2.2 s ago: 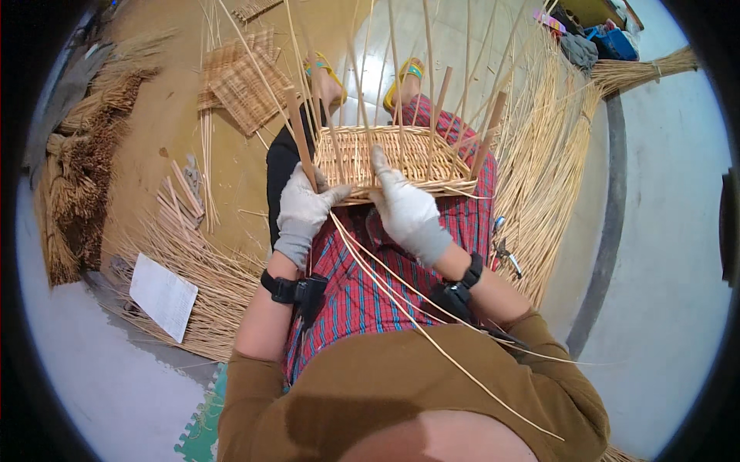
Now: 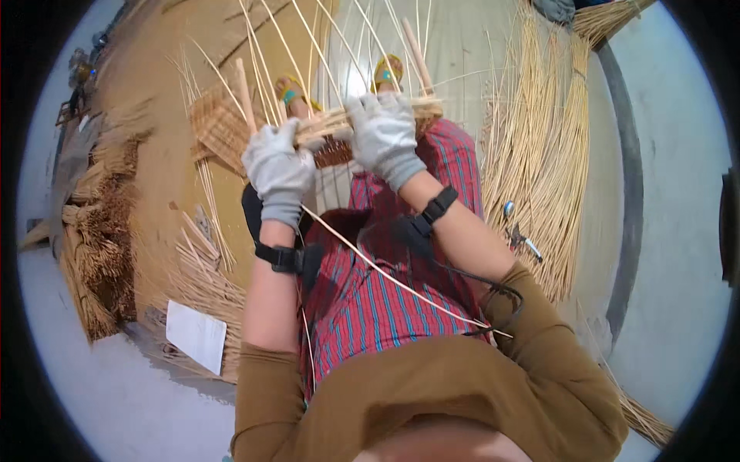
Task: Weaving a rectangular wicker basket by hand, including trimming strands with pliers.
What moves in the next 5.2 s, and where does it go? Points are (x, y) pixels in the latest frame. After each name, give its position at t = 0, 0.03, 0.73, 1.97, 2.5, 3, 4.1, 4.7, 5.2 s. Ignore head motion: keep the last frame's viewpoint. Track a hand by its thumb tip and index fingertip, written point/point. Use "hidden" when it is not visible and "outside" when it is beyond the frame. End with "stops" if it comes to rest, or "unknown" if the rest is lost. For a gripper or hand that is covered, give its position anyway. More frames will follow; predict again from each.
rectangular wicker basket: (341, 127) (340, 129) (345, 183) (359, 175) stops
red and white handled cutting pliers: (519, 241) (519, 241) (519, 241) (524, 251) (530, 258) (518, 214) (474, 188) (442, 174) (463, 192)
bunch of long wicker strands: hidden hidden hidden hidden hidden hidden (471, 232) (467, 250) (463, 231)
left hand: (300, 147)/(295, 124) (299, 146)/(294, 124) (315, 221)/(297, 199) (279, 211)/(263, 208) (264, 212)/(268, 214) (272, 218)/(274, 219) (429, 219)/(437, 208) (425, 230)/(433, 221) (414, 207)/(423, 189)
right hand: (348, 129)/(354, 105) (348, 129)/(353, 106) (465, 217)/(465, 204) (517, 261)/(533, 256) (522, 269)/(528, 263) (507, 228)/(518, 215) (473, 213)/(498, 177) (453, 195)/(457, 164) (457, 217)/(483, 184)

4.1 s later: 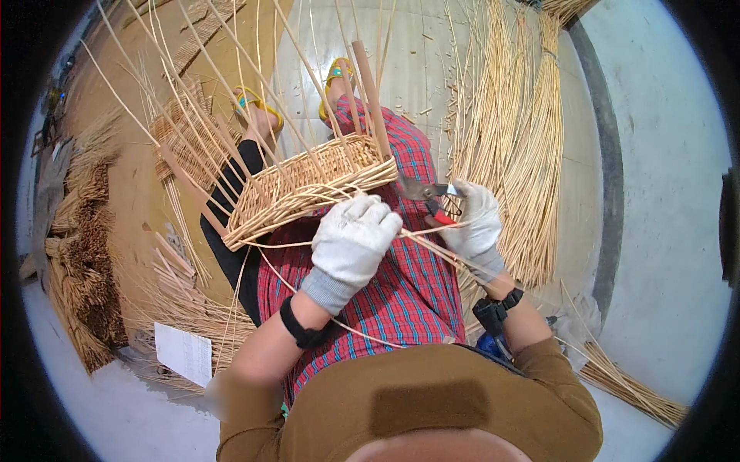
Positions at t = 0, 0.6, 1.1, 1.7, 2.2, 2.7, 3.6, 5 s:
rectangular wicker basket: (310, 187) (308, 192) (305, 189) (302, 191) (302, 191) (302, 191) (302, 191) (335, 191)
red and white handled cutting pliers: (430, 198) (387, 190) (411, 207) (329, 223) (285, 240) (268, 263) (231, 298) (398, 262)
bunch of long wicker strands: (430, 245) (425, 267) (420, 246) (355, 297) (369, 286) (360, 322) hidden hidden
left hand: (384, 234)/(392, 223) (379, 249)/(387, 239) (367, 224)/(374, 204) (329, 278)/(338, 255) (342, 275)/(354, 250) (338, 312)/(346, 307) (172, 342)/(182, 339) (362, 125)/(353, 119)
right hand: (435, 218)/(459, 179) (411, 202)/(412, 171) (417, 224)/(443, 188) (368, 234)/(377, 199) (351, 216)/(354, 198) (337, 248)/(334, 208) (305, 249)/(300, 219) (374, 247)/(351, 249)

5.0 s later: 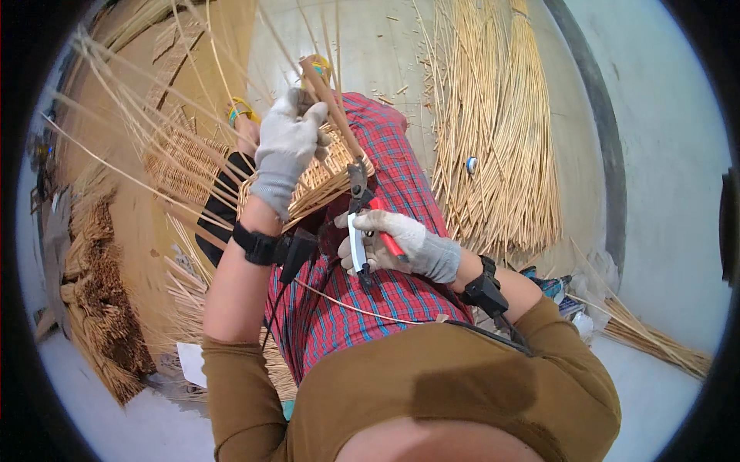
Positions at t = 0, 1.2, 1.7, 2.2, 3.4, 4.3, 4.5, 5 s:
rectangular wicker basket: (318, 176) (295, 189) (295, 189) (295, 189) (287, 94) (303, 188) (302, 185) (284, 192)
red and white handled cutting pliers: (364, 214) (422, 179) (418, 167) (410, 179) (385, 118) (396, 146) (385, 137) (307, 212)
pair of wicker strands: hidden hidden hidden hidden hidden (337, 233) (366, 226) (365, 273)
left hand: (326, 104)/(318, 102) (194, 339)/(190, 334) (294, 344)/(296, 349) (345, 211)/(326, 176) (231, 209)/(170, 183) (247, 244)/(222, 232) (334, 251)/(330, 214) (343, 295)/(348, 286)
right hand: (358, 218)/(339, 226) (407, 181)/(407, 186) (404, 176)/(399, 176) (397, 184)/(392, 183) (345, 175)/(312, 137) (375, 165)/(377, 164) (363, 170)/(381, 139) (333, 216)/(300, 186)

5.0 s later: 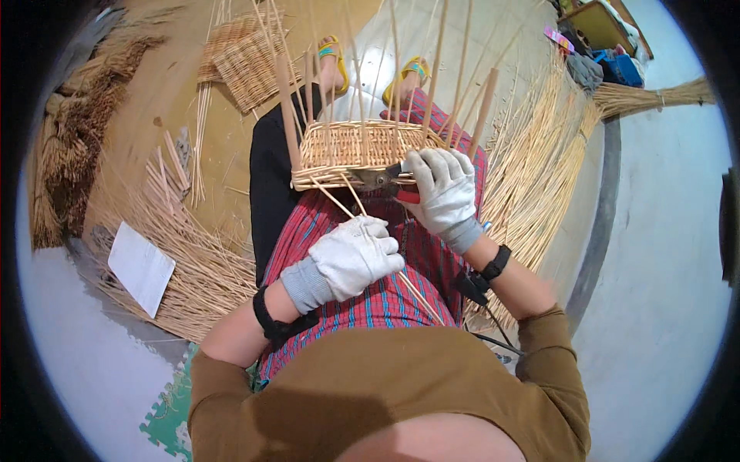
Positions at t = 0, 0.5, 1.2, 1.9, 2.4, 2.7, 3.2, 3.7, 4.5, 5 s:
rectangular wicker basket: (376, 152) (376, 152) (376, 152) (403, 132) (398, 132) (398, 132) (398, 132) (398, 132) (398, 132) (399, 117)
red and white handled cutting pliers: (391, 181) (359, 193) (393, 184) (463, 152) (337, 214) (321, 204) (335, 201) (340, 186) (480, 174) (495, 179)
pair of wicker strands: (391, 263) (370, 272) (391, 195) hidden hidden hidden hidden hidden hidden hidden
thin wicker strand ends: hidden hidden hidden hidden (295, 96) (292, 91) (286, 82) (283, 98) hidden hidden
left hand: (384, 271)/(391, 265) (356, 286)/(376, 282) (275, 212)/(286, 200) (326, 137)/(318, 139) (301, 144)/(293, 148) (294, 149)/(285, 153) (312, 146)/(298, 150) (297, 147)/(288, 153) (200, 277)/(197, 271) (405, 129)/(426, 103)
right hand: (404, 199)/(408, 157) (374, 216)/(381, 172) (397, 210)/(410, 173) (444, 161)/(453, 143) (314, 231)/(334, 240) (299, 217)/(316, 222) (310, 200)/(316, 203) (326, 190)/(325, 199) (460, 174)/(455, 166) (474, 182)/(479, 175)

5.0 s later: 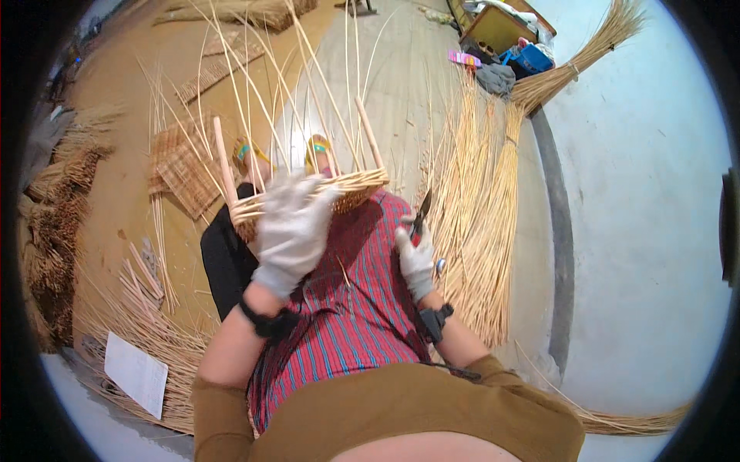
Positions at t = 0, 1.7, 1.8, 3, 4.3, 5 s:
rectangular wicker basket: (314, 199) (334, 231) (334, 231) (334, 231) (317, 206) (312, 193)
red and white handled cutting pliers: (419, 222) (325, 281) (323, 278) (393, 266) (389, 198) (435, 196)
single long wicker strand: hidden (421, 363) (420, 361) (381, 308) (314, 154) hidden
left hand: (314, 211)/(322, 184) (330, 331)/(351, 324) (328, 328)/(352, 321) (346, 304)/(349, 288) (288, 209)/(286, 199) (144, 272)/(147, 257)
right hand: (400, 232)/(403, 224) (336, 299)/(351, 264) (334, 297)/(349, 265) (398, 279)/(412, 247) (406, 186)/(385, 171) (425, 202)/(435, 188)

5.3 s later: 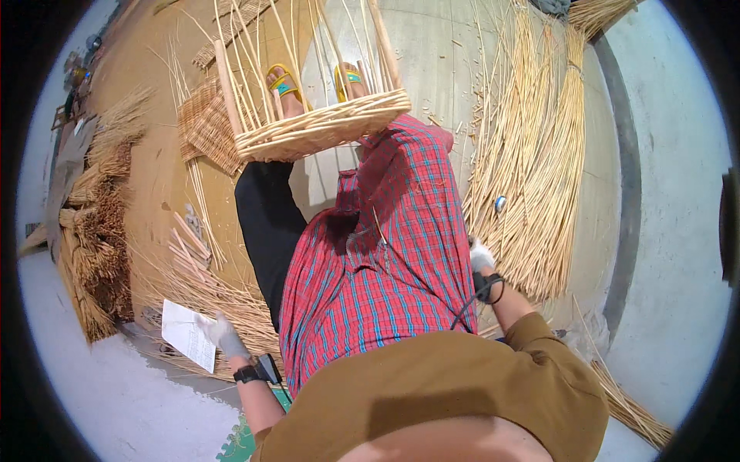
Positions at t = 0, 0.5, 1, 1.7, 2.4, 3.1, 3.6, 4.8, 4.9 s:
rectangular wicker basket: (324, 127) (301, 114) (305, 191) (346, 181) (339, 194) (306, 206) (301, 200) (316, 174) (310, 180)
left hand: (210, 308)/(196, 309) (366, 97)/(363, 59) (260, 302)/(243, 249) (270, 213)/(275, 205) (250, 222)/(251, 214) (227, 225)/(225, 210) (230, 215)/(229, 201) (237, 205)/(232, 189) (230, 208)/(228, 195)
right hand: (456, 250)/(475, 241) (482, 206)/(485, 200) (425, 129)/(424, 111) (426, 158)/(421, 159) (427, 180)/(429, 186) (400, 152)/(400, 156) (416, 170)/(413, 176) (452, 204)/(451, 199) (446, 192)/(444, 187)

